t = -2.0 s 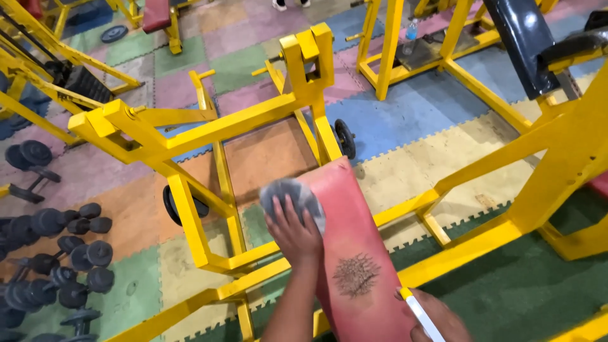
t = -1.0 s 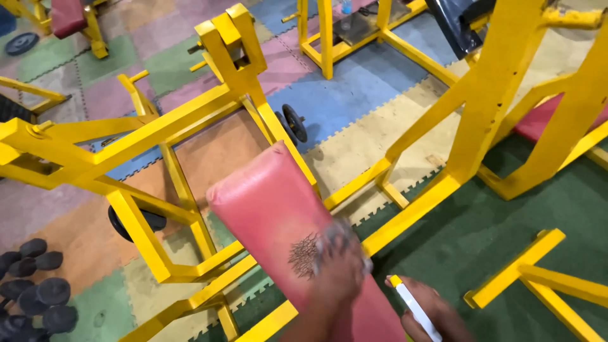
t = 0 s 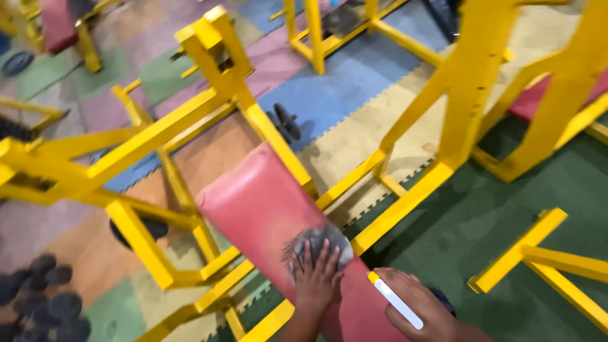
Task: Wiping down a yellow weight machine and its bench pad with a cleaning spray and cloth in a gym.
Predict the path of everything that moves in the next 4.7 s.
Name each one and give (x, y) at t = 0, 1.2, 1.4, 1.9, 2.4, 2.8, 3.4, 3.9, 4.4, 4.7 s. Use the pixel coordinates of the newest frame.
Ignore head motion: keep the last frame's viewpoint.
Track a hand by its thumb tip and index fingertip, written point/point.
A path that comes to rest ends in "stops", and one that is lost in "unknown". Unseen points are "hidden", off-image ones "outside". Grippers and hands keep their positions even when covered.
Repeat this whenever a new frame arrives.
grey cleaning cloth: (321, 249) (483, 246) (473, 265) (535, 234) (559, 160) (578, 139) (598, 121) (563, 128) outside outside
green spray bottle with white trigger head: (397, 304) (536, 301) (512, 324) (532, 307) (542, 218) (591, 183) (581, 168) (578, 163) (589, 158) (586, 156)
left hand: (343, 273)/(336, 247) (474, 257)/(476, 240) (467, 278)/(466, 248) outside/(508, 274) (525, 199)/(543, 207) (585, 198)/(575, 153) (593, 170)/(549, 134) (591, 168)/(555, 127) outside/(579, 120) outside/(572, 106)
right hand: (389, 311)/(377, 277) (529, 304)/(501, 261) (497, 322)/(487, 286) (524, 285)/(527, 248) (556, 199)/(550, 185) (565, 212)/(579, 161) outside (584, 153)/(577, 132) outside outside

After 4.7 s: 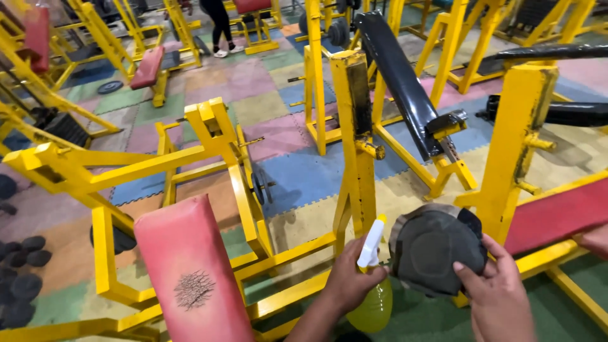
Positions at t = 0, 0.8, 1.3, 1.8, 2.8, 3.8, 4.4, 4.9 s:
grey cleaning cloth: (437, 249) (447, 218) (403, 68) (391, 116) (378, 97) (376, 118) (356, 120) (362, 88)
green spray bottle with white trigger head: (370, 277) (364, 248) (333, 196) (319, 187) (327, 168) (362, 145) (363, 149) (360, 153)
left hand: (382, 271)/(376, 235) (373, 242)/(374, 223) (341, 190)/(342, 175) (324, 186)/(329, 171) (334, 171)/(337, 159) (376, 144)/(365, 126) (377, 151)/(365, 140) (374, 154)/(360, 144)
right hand: (462, 269)/(478, 240) (455, 226)/(459, 208) (381, 90)/(398, 76) (403, 127)/(400, 114) (381, 108)/(378, 90) (382, 121)/(364, 120) (367, 136)/(357, 143) (376, 93)/(354, 109)

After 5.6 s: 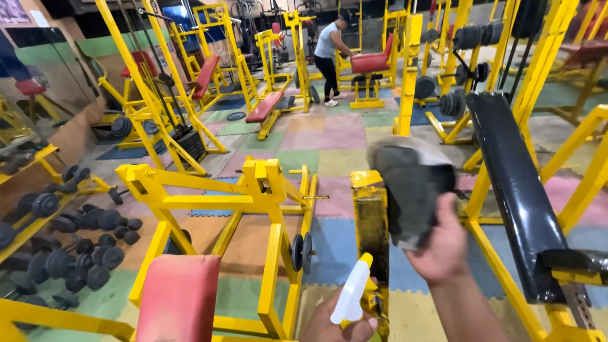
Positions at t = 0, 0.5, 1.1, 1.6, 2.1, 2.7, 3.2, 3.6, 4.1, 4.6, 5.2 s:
grey cleaning cloth: (411, 190) (391, 185) (377, 281) (387, 237) (409, 248) (390, 252) (366, 308) (380, 330) (386, 270) outside (378, 306)
green spray bottle with white trigger head: (351, 304) (320, 299) (293, 303) (301, 308) (313, 333) (300, 334) outside outside outside outside outside
left hand: (367, 326)/(370, 285) (328, 304)/(331, 274) (300, 302)/(306, 271) (306, 308)/(316, 280) (319, 325)/(337, 297) (309, 329)/(320, 295) (282, 340)/(293, 310) outside/(295, 314) outside/(297, 316) outside/(300, 316) outside/(308, 325)
right hand: (446, 194)/(411, 183) (397, 237)/(398, 208) (370, 320)/(379, 310) (359, 261)/(362, 230) (378, 295)/(358, 283) (354, 272)/(354, 241) (365, 327)/(366, 316) outside/(362, 312) (354, 293)/(359, 264) outside/(368, 341) (366, 324)/(364, 299)

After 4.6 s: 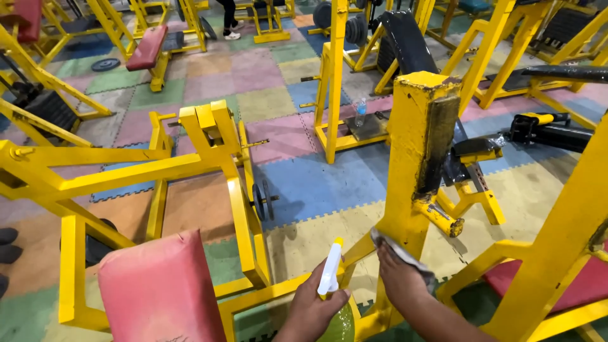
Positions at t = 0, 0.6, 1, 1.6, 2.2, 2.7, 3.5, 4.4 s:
grey cleaning cloth: (404, 255) (394, 223) (404, 272) (421, 224) (465, 226) (421, 277) (403, 258) (408, 278)
green spray bottle with white trigger head: (333, 296) (339, 299) (339, 297) (352, 292) (360, 298) (364, 299) (355, 319) (360, 314)
left hand: (344, 294)/(336, 260) (351, 297)/(345, 264) (350, 296)/(348, 263) (365, 291)/(365, 257) (374, 298)/(372, 262) (375, 305)/(377, 268) (366, 319)/(367, 285) (368, 323)/(376, 288)
right hand: (400, 276)/(386, 256) (388, 243)/(378, 222) (387, 303)/(381, 301) (414, 265)/(406, 258) (482, 220)/(474, 205) (426, 258)/(421, 256) (408, 273)/(409, 249) (412, 283)/(406, 277)

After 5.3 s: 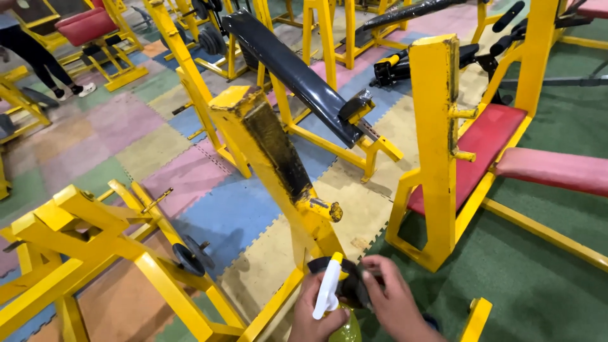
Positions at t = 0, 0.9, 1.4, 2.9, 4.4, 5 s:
grey cleaning cloth: (348, 279) (338, 276) (289, 294) (286, 245) (349, 294) (348, 265)
green spray bottle with white trigger head: (333, 306) (372, 309) (435, 339) (373, 326) (384, 327) (386, 334)
left hand: (342, 314)/(337, 275) (371, 322)/(364, 283) (323, 322)/(326, 302) (292, 249)/(279, 236) (322, 280)/(341, 273) (318, 262)/(331, 257)
right hand: (366, 279)/(363, 264) (359, 325)/(356, 302) outside/(423, 331) (377, 339)/(354, 296) (379, 336)/(365, 305) outside/(366, 306)

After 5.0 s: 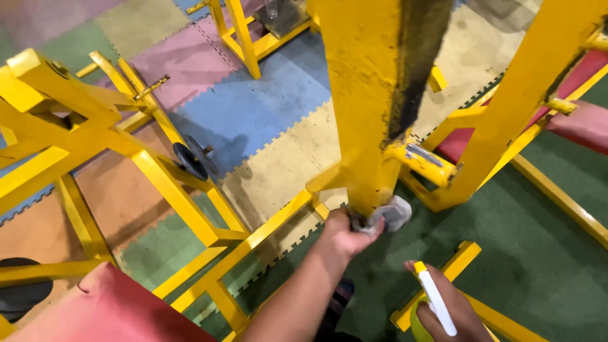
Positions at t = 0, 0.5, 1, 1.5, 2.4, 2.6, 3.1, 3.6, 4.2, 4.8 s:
grey cleaning cloth: (385, 216) (334, 176) (350, 153) (439, 11) (337, 151) (331, 156) (325, 175) (325, 183) (330, 202) (355, 274)
green spray bottle with white trigger head: (431, 306) (429, 314) (428, 300) (422, 288) (412, 299) (405, 296) (412, 305) (398, 298) (415, 299) (411, 295)
left hand: (350, 206)/(366, 202) (349, 194)/(337, 172) (360, 173)/(336, 139) (425, 71)/outside (333, 142)/(343, 138) (330, 148)/(343, 151) (319, 162)/(328, 165) (321, 165)/(333, 167) (315, 185)/(336, 193) (330, 212)/(351, 216)
right hand: (427, 314)/(411, 272) (428, 319)/(408, 275) (428, 312)/(406, 268) (418, 298)/(401, 259) (407, 304)/(392, 270) (403, 284)/(386, 267) (403, 297)/(394, 279) (392, 305)/(381, 270) (405, 300)/(393, 279) (410, 315)/(403, 281)

